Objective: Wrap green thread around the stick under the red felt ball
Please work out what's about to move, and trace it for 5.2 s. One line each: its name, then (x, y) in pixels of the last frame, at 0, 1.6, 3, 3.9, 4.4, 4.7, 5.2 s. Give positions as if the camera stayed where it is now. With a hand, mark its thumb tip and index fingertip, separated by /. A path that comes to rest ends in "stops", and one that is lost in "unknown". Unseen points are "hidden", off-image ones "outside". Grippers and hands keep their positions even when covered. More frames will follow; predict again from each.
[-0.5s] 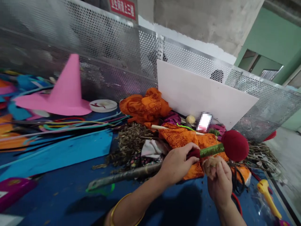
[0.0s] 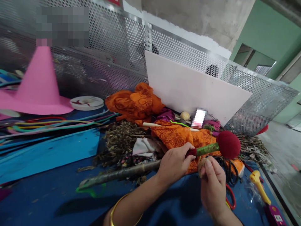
stick with red felt ball: (186, 154) (179, 162) (182, 155) (187, 153) (186, 152) (187, 157) (188, 155)
left hand: (192, 156)/(194, 154) (193, 162)/(197, 159) (190, 159)/(194, 152) (195, 153)/(196, 149) (194, 153)/(194, 149) (189, 152)/(194, 152) (200, 157)/(199, 142)
right hand: (206, 162)/(202, 177) (208, 146)/(204, 152) (209, 152)/(205, 147) (212, 148)/(210, 159) (211, 144)/(208, 147) (208, 145)/(207, 147) (208, 146)/(205, 147)

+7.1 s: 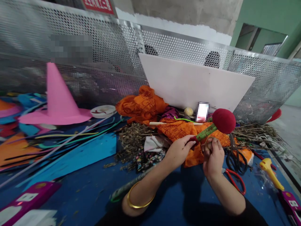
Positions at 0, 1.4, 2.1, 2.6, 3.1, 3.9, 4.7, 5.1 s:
stick with red felt ball: (188, 143) (186, 158) (185, 153) (172, 139) (180, 146) (187, 143) (190, 144) (188, 144)
left hand: (194, 142)/(199, 140) (198, 157)/(198, 156) (193, 153)/(200, 148) (177, 139)/(184, 133) (188, 147)/(193, 142) (196, 144)/(196, 139) (196, 146)/(199, 140) (193, 144)/(195, 140)
right hand: (213, 137)/(210, 143) (208, 135)/(203, 134) (205, 137)/(201, 138) (222, 139)/(223, 145) unknown

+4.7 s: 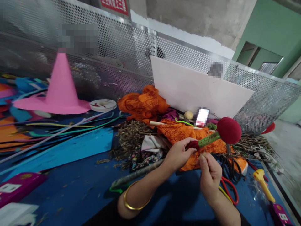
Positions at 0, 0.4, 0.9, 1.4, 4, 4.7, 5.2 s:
stick with red felt ball: (189, 148) (186, 148) (186, 154) (185, 155) (184, 151) (187, 149) (188, 147)
left hand: (195, 150)/(198, 144) (191, 148)/(194, 144) (192, 154)/(196, 151) (190, 154)/(194, 153) (195, 156)/(195, 148) (198, 150)/(197, 145) (196, 148)/(195, 147)
right hand: (201, 158)/(198, 169) (203, 155)/(198, 162) (208, 146)/(202, 149) (205, 144)/(200, 148) (207, 142)/(204, 135) (214, 150)/(210, 162) (215, 148)/(211, 160)

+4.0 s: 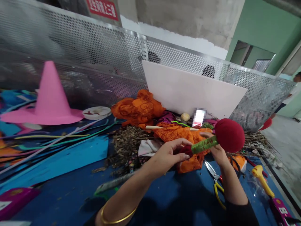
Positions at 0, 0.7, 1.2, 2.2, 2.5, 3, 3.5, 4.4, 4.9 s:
stick with red felt ball: (181, 153) (183, 150) (184, 149) (184, 155) (184, 157) (182, 159) (181, 158) (163, 152) (160, 145)
ball of green thread: (207, 126) (207, 126) (207, 126) (207, 126) (207, 126) (207, 126) (207, 126) (219, 136) (226, 166)
left hand: (191, 157)/(192, 149) (194, 150)/(193, 146) (192, 149)/(192, 148) (189, 155)/(194, 151) (189, 158)/(195, 155) (191, 158)/(196, 155) (187, 157)/(195, 153) (172, 155)/(181, 154) unknown
right hand: (204, 142)/(201, 135) (210, 149)/(206, 161) (210, 148)/(208, 159) (203, 149)/(199, 153) (201, 145)/(196, 148) (200, 144)/(197, 147) (198, 146)/(197, 151) (224, 134)/(225, 141) (222, 136)/(219, 135)

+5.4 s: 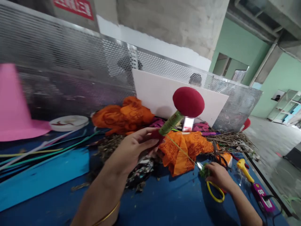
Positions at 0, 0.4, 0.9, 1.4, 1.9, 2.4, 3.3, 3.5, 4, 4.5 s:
stick with red felt ball: (153, 139) (134, 136) (102, 133) (101, 134) (116, 133) (131, 133) (176, 149) (181, 151) stops
ball of green thread: (204, 172) (223, 158) (225, 147) (255, 176) (277, 174) (234, 154) (179, 128) stops
left hand: (161, 143)/(160, 131) (141, 136)/(141, 126) (107, 134)/(105, 124) (108, 132)/(103, 123) (123, 130)/(121, 123) (137, 134)/(135, 126) (184, 149)/(182, 142) (189, 151)/(186, 145) (188, 151)/(188, 145) (184, 151)/(187, 148)
right hand: (208, 177)/(204, 169) (225, 158)/(223, 154) (224, 142)/(222, 145) (256, 185)/(249, 172) (270, 175)/(269, 173) unknown

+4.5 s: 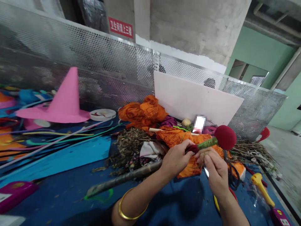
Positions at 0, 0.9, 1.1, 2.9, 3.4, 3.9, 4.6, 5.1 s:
stick with red felt ball: (187, 151) (185, 158) (184, 160) (184, 156) (184, 148) (186, 150) (186, 152) (187, 149)
left hand: (192, 152)/(195, 150) (194, 158)/(195, 157) (191, 159)/(194, 158) (192, 160)/(197, 155) (192, 149)/(191, 143) (196, 151)/(193, 147) (195, 151)/(193, 147) (198, 152)/(195, 148)
right hand: (205, 155)/(198, 166) (207, 148)/(198, 148) (205, 145)/(197, 145) (209, 145)/(205, 138) (206, 150)/(201, 158) (212, 149)/(209, 162) (215, 148)/(212, 160) (207, 153)/(203, 165)

